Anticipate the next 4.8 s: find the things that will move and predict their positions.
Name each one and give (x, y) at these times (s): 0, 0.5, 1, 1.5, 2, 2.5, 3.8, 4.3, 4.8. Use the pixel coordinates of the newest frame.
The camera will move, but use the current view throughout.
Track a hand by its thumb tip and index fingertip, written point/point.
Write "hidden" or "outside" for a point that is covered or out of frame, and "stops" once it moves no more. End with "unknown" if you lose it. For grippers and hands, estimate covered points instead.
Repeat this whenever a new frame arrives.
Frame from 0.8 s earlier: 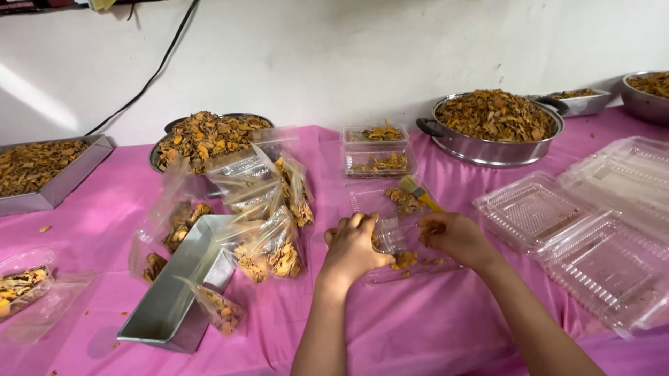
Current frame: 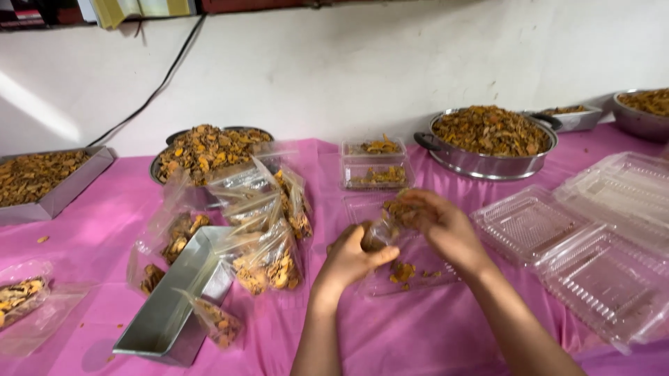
small clear plastic bag of dried slices: (380, 232) (359, 242) (364, 246) (362, 244) (362, 242) (390, 240) (403, 248) (406, 248) (380, 234)
handful of dried orange slices: (402, 273) (400, 272) (397, 271) (399, 275) (397, 269) (430, 241) hidden hidden hidden
left hand: (401, 256)/(384, 232) (374, 225)/(363, 240) (381, 224)/(370, 238) (381, 223)/(372, 241) (382, 229)/(371, 242) (410, 265)/(383, 224) (420, 277)/(400, 228) (420, 276)/(407, 224) (403, 255)/(376, 221)
right hand: (413, 223)/(401, 194) (374, 255)/(370, 252) (398, 258)/(393, 258) (409, 268)/(401, 268) (395, 280)/(400, 256) (424, 248)/(416, 234) (412, 247)/(416, 231) (413, 248)/(405, 224) (422, 234)/(427, 223)

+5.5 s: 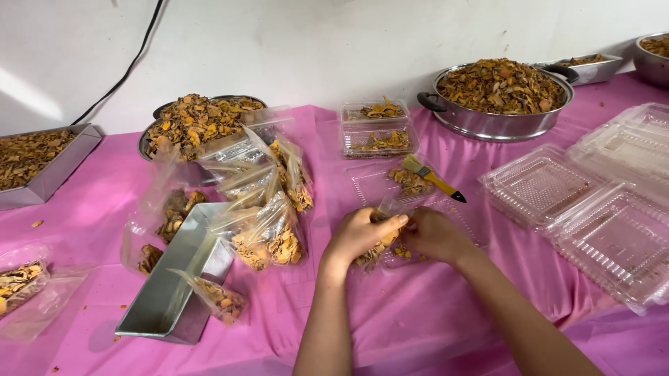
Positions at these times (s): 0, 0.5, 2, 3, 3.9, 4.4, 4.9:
small clear plastic bag of dried slices: (377, 240) (377, 239) (386, 236) (368, 218) (376, 251) (408, 302) (427, 254)
left hand: (412, 223)/(395, 234) (407, 215)/(393, 231) (417, 246)/(407, 216) (355, 204)/(381, 190) (376, 221)/(410, 204) (390, 246)/(437, 230) (433, 268)/(444, 250)
right hand: (396, 241)/(405, 237) (408, 258)/(403, 252) (416, 219)/(403, 203) (414, 249)/(424, 252) (407, 225)/(397, 203) (417, 281)/(430, 283) (450, 209)/(457, 227)

